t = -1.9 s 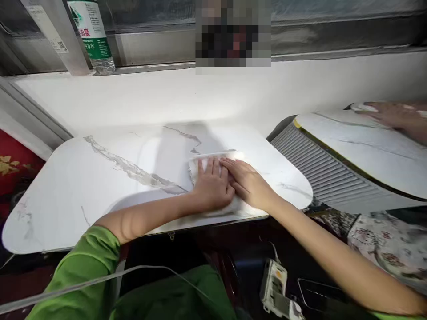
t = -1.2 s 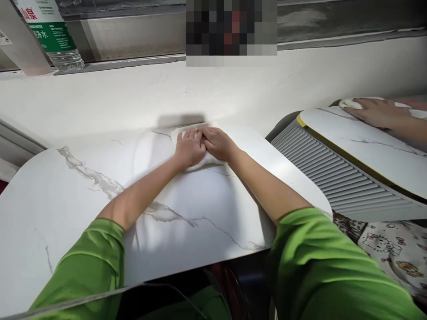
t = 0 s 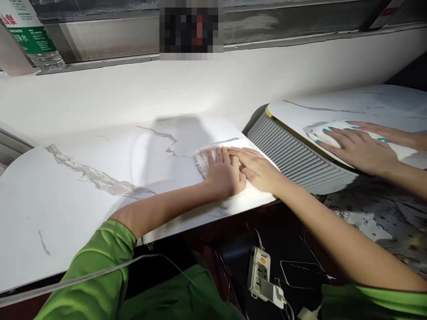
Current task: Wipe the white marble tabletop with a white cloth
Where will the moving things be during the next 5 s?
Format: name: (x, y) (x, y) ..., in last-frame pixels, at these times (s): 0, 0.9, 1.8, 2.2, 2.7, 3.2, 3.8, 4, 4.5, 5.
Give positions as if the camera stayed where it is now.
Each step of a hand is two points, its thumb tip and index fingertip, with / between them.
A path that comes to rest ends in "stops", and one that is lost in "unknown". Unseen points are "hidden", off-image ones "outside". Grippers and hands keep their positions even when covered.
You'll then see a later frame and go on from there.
white cloth: (228, 171) (197, 133) (174, 155) (167, 137) (155, 187) (141, 166) (136, 153) (133, 186) (115, 196) (113, 151)
left hand: (238, 172)/(232, 157) (202, 130)/(202, 124) (171, 152)/(174, 140) (165, 131)/(168, 124) (156, 185)/(160, 167) (138, 163)/(143, 150) (133, 152)/(138, 141) (131, 186)/(137, 169) (110, 195)/(118, 178) (106, 147)/(115, 140)
right hand: (240, 166)/(222, 152) (203, 128)/(192, 121) (174, 149)/(166, 141) (167, 129)/(162, 123) (158, 182)/(155, 164) (142, 160)/(139, 149) (137, 150)/(134, 140) (135, 183)/(132, 166) (115, 189)/(110, 177) (110, 145)/(108, 142)

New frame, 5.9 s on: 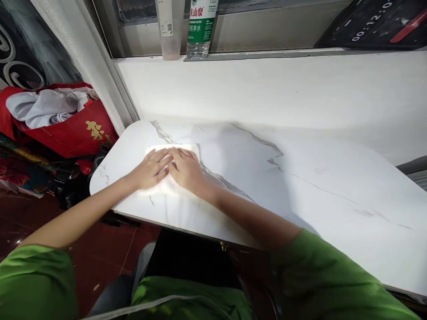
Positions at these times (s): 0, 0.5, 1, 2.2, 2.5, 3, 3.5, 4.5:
white cloth: (170, 169) (175, 135) (134, 177) (147, 147) (141, 189) (161, 141) (177, 156) (208, 134)
left hand: (168, 168)/(176, 156) (173, 132)/(179, 126) (130, 176)/(140, 162) (145, 146)/(152, 137) (138, 187)/(149, 172) (160, 138)/(166, 130) (176, 154)/(180, 144) (207, 130)/(212, 124)
right hand: (171, 162)/(166, 153) (176, 127)/(174, 127) (133, 170)/(135, 158) (147, 141)/(148, 134) (140, 184)/(142, 167) (164, 136)/(160, 131) (180, 151)/(176, 142) (212, 130)/(204, 125)

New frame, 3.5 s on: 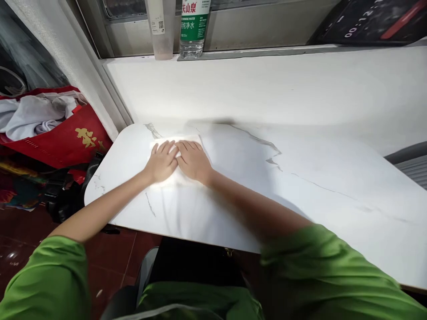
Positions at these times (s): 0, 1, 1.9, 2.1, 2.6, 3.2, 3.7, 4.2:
white cloth: (176, 161) (206, 136) (233, 169) (230, 145) (249, 189) (268, 155) (258, 147) (243, 215)
left hand: (175, 160)/(179, 148) (205, 133)/(209, 126) (234, 165)/(236, 151) (231, 141)/(235, 134) (261, 187)/(255, 168) (276, 150)/(274, 141) (261, 143)/(262, 133) (249, 215)/(251, 192)
right hand: (179, 156)/(174, 147) (210, 132)/(202, 127) (239, 162)/(228, 152) (235, 139)/(227, 135) (262, 182)/(246, 167) (276, 147)/(263, 139) (264, 141)/(255, 134) (251, 209)/(239, 186)

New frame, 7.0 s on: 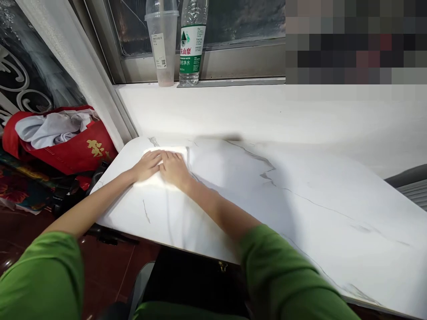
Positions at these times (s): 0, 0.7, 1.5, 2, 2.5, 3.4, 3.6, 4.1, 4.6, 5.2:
white cloth: (162, 167) (145, 175) (145, 153) (155, 159) (153, 215) (187, 186) (194, 220) (210, 156) (220, 195) (228, 159)
left hand: (160, 164)/(167, 155) (142, 173)/(150, 163) (146, 149)/(152, 144) (153, 156)/(158, 150) (154, 213)/(163, 193) (188, 186)/(190, 171) (199, 219)/(201, 198) (211, 155)/(216, 150) (223, 193)/(226, 177) (228, 157)/(233, 151)
right hand: (162, 163)/(160, 154) (143, 172)/(145, 159) (146, 149)/(148, 140) (156, 157)/(155, 146) (153, 216)/(153, 191) (188, 186)/(186, 169) (201, 221)/(193, 195) (214, 153)/(209, 143) (228, 192)/(221, 176) (232, 155)/(225, 149)

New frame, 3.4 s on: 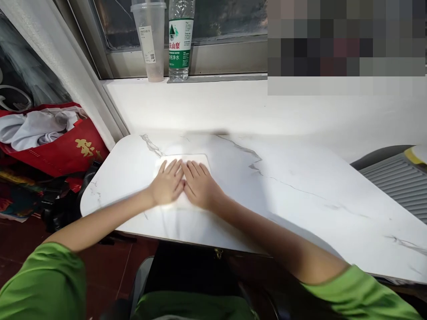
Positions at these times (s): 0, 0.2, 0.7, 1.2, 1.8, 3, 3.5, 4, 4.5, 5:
white cloth: (183, 181) (191, 214) (204, 151) (215, 188) (221, 154) (254, 154) (244, 180) (225, 188) (217, 154) (197, 210)
left hand: (184, 181)/(185, 167) (196, 212)/(197, 192) (204, 150)/(209, 145) (218, 186)/(219, 171) (220, 151)/(225, 146) (258, 150)/(263, 146) (246, 179)/(248, 167) (224, 184)/(226, 169) (213, 151)/(217, 142) (197, 207)/(200, 188)
right hand: (185, 182)/(182, 165) (199, 213)/(189, 190) (207, 148)/(202, 139) (222, 184)/(214, 170) (224, 149)/(217, 144) (262, 149)/(253, 143) (249, 177)/(240, 164) (232, 185)/(225, 169) (219, 151)/(216, 141) (201, 211)/(194, 186)

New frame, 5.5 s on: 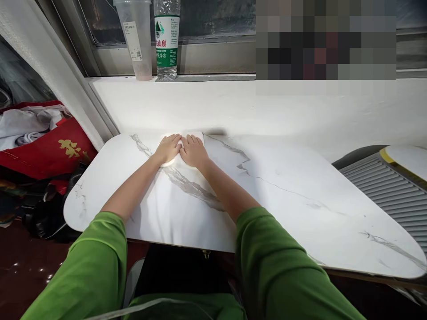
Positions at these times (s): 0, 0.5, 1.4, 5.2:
white cloth: (181, 149) (169, 191) (140, 150) (180, 202)
left hand: (179, 144)/(183, 137) (163, 190)/(168, 175) (132, 143)/(137, 138) unknown
right hand: (182, 147)/(183, 137) (163, 197)/(167, 177) (133, 146)/(136, 137) unknown

